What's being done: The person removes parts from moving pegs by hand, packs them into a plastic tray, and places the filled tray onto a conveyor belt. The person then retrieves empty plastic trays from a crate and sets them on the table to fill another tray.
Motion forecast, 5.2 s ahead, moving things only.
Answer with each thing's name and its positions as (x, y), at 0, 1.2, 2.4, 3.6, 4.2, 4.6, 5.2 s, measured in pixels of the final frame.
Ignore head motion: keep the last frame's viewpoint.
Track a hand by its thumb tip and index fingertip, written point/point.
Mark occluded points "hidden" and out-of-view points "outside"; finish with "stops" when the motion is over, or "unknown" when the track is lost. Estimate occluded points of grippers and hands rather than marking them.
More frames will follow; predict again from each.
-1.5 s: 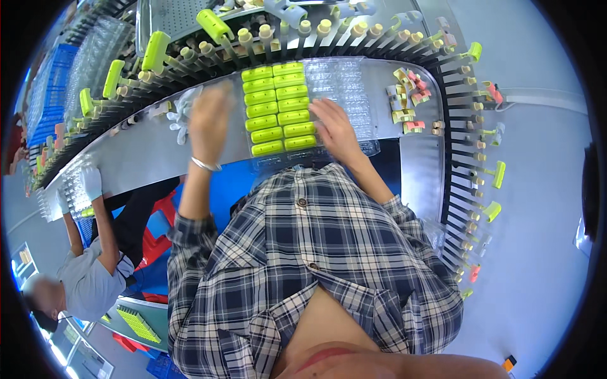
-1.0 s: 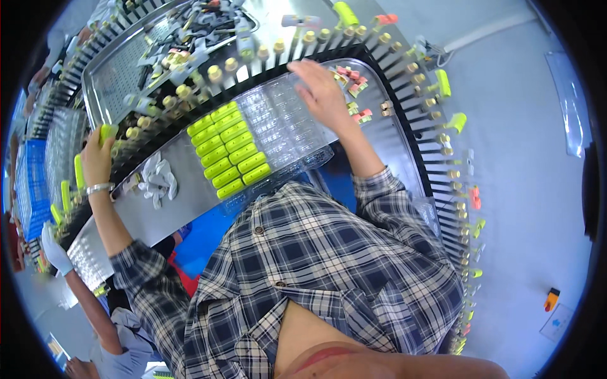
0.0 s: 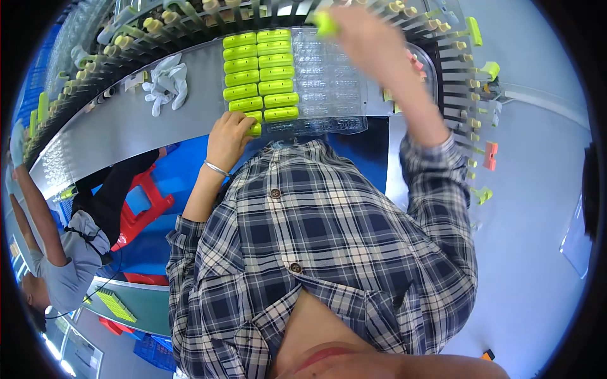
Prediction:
lime green plastic part: (252, 129) (230, 154) stops
lime green plastic part: (325, 23) (260, 138) stops
lime green plastic part: hidden outside (306, 50) (306, 23) stops
lime green plastic part: hidden hidden outside (264, 33) (276, 28) stops
lime green plastic part: hidden hidden hidden outside outside (208, 11) (273, 45)
lime green plastic part: hidden hidden hidden (472, 28) (472, 28) outside outside
left hand: (249, 138)/(252, 123) (248, 16)/outside outside (266, 40)/(266, 32) outside (215, 27)/outside (267, 59)/(268, 46)
right hand: (336, 41)/(334, 19) outside (308, 63)/(308, 43) (340, 69)/(341, 51) (363, 12)/outside outside (318, 5)/outside

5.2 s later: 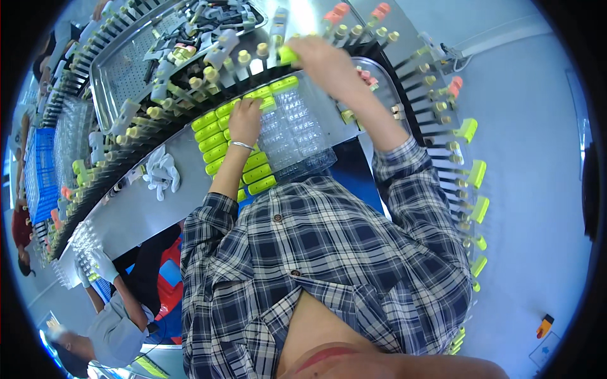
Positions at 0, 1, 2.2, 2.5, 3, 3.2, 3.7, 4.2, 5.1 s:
lime green plastic part: (287, 55) hidden (297, 96) stops
lime green plastic part: (467, 129) (467, 129) (305, 62) (265, 112) (273, 110) (273, 118) stops
lime green plastic part: (477, 173) (477, 173) (343, 12) (303, 55) (286, 105) (301, 109) stops
lime green plastic part: (480, 209) (480, 209) (480, 209) (480, 209) (480, 209) (296, 21) (282, 35) (281, 123) (274, 132)
lime green plastic part: hidden (473, 151) (473, 151) (473, 151) (473, 151) (473, 151) (315, 26) (245, 52) (301, 122)
lime green plastic part: hidden (484, 188) (484, 188) (484, 188) (484, 188) (484, 188) (484, 188) (484, 188) (198, 63)
left hand: (262, 114)/(262, 103) (361, 49)/(366, 37) (291, 76)/(293, 58) (261, 124)/(259, 108) (269, 111)/(270, 97) (281, 43)/(280, 21) (266, 51)/(268, 31) (279, 132)/(276, 118) (191, 68)/(210, 47)
right hand: (299, 64)/(290, 48) (371, 104)/(379, 88) (343, 17)/(344, 14) (308, 61)/(307, 51) (298, 110)/(292, 98) (293, 113)/(287, 98) (328, 41)/(303, 26) (257, 49)/(251, 44) (280, 61)/(265, 46)

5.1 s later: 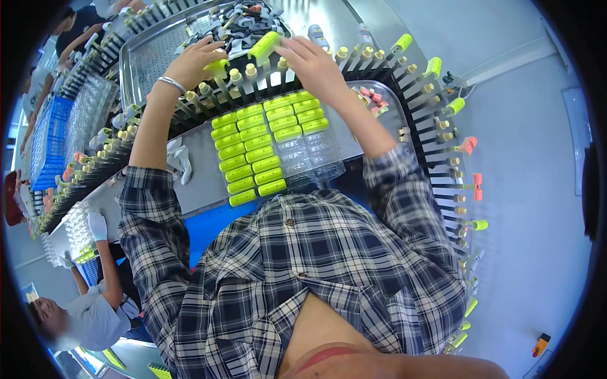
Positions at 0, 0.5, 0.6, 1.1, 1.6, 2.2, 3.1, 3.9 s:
lime green plastic part: (216, 66) (169, 95) (159, 98) (113, 128) (261, 135) (294, 141) stops
lime green plastic part: (264, 45) (201, 77) (218, 92) (311, 138) (320, 131) (324, 122) stops
lime green plastic part: (433, 67) (433, 67) (433, 67) (433, 67) (433, 67) (433, 67) (268, 145) (293, 150)
lime green plastic part: (455, 106) (455, 106) (455, 106) (455, 106) (455, 106) (455, 106) (330, 131) (305, 148)
left hand: (207, 71)/(226, 52) (170, 97)/(167, 80) (162, 101)/(157, 86) (114, 130)/(103, 127) (254, 148)/(247, 128) (233, 99)/(240, 82) (267, 155)/(264, 135) (295, 156)/(298, 142)
right hand: (292, 68)/(279, 53) (214, 75)/(208, 72) (232, 89)/(225, 81) (318, 148)/(312, 133) (328, 131)/(323, 113) (314, 74)/(311, 52) (329, 141)/(327, 122) (314, 157)/(310, 136)

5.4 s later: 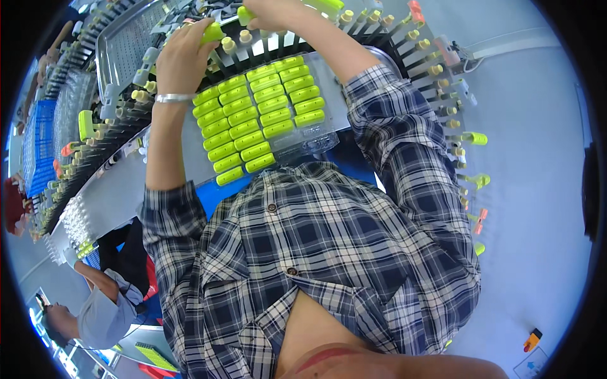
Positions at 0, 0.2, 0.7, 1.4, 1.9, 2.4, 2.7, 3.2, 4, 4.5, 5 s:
lime green plastic part: (211, 33) (263, 103) (288, 140) stops
lime green plastic part: hidden hidden (228, 19) (109, 89) (85, 104) (71, 162) (298, 141) (297, 136) (294, 147) stops
lime green plastic part: hidden hidden hidden (138, 73) (92, 116) (312, 114) (308, 128) (311, 127) (318, 124) stops
lime green plastic part: hidden hidden hidden hidden hidden hidden hidden hidden outside (211, 33) (282, 93)
lime green plastic part: hidden hidden hidden hidden hidden hidden hidden hidden (120, 79) (88, 114) (63, 151)
left hand: (217, 43)/(213, 23) (269, 111)/(263, 92) (282, 140)/(279, 123) (105, 95)/(105, 93) (91, 107)/(84, 106) (81, 155)/(71, 146) (294, 152)/(294, 132) (299, 150)/(303, 136) (114, 96)/(115, 70) (91, 119)/(84, 106) (66, 156)/(56, 151)
right hand: (254, 19)/(256, 12) (234, 28)/(233, 26) (161, 61)/(151, 51) (159, 64)/(156, 51) (108, 104)/(106, 103) (322, 121)/(315, 103) (320, 133)/(313, 116) (313, 126)/(309, 113) (292, 7)/outside (214, 23)/(215, 22) (277, 103)/(263, 82)

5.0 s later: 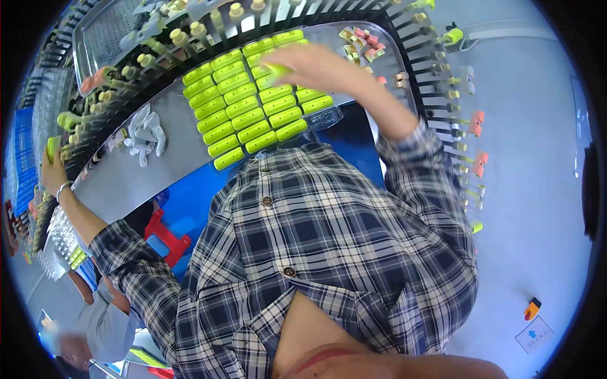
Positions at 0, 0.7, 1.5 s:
lime green plastic part: (277, 70) (451, 111) hidden
left hand: (55, 152)/(45, 149) (409, 265)/(478, 264) (204, 117)/(210, 86)
right hand: (272, 83)/(257, 61) (352, 116)/(358, 97) (326, 93)/(327, 91)

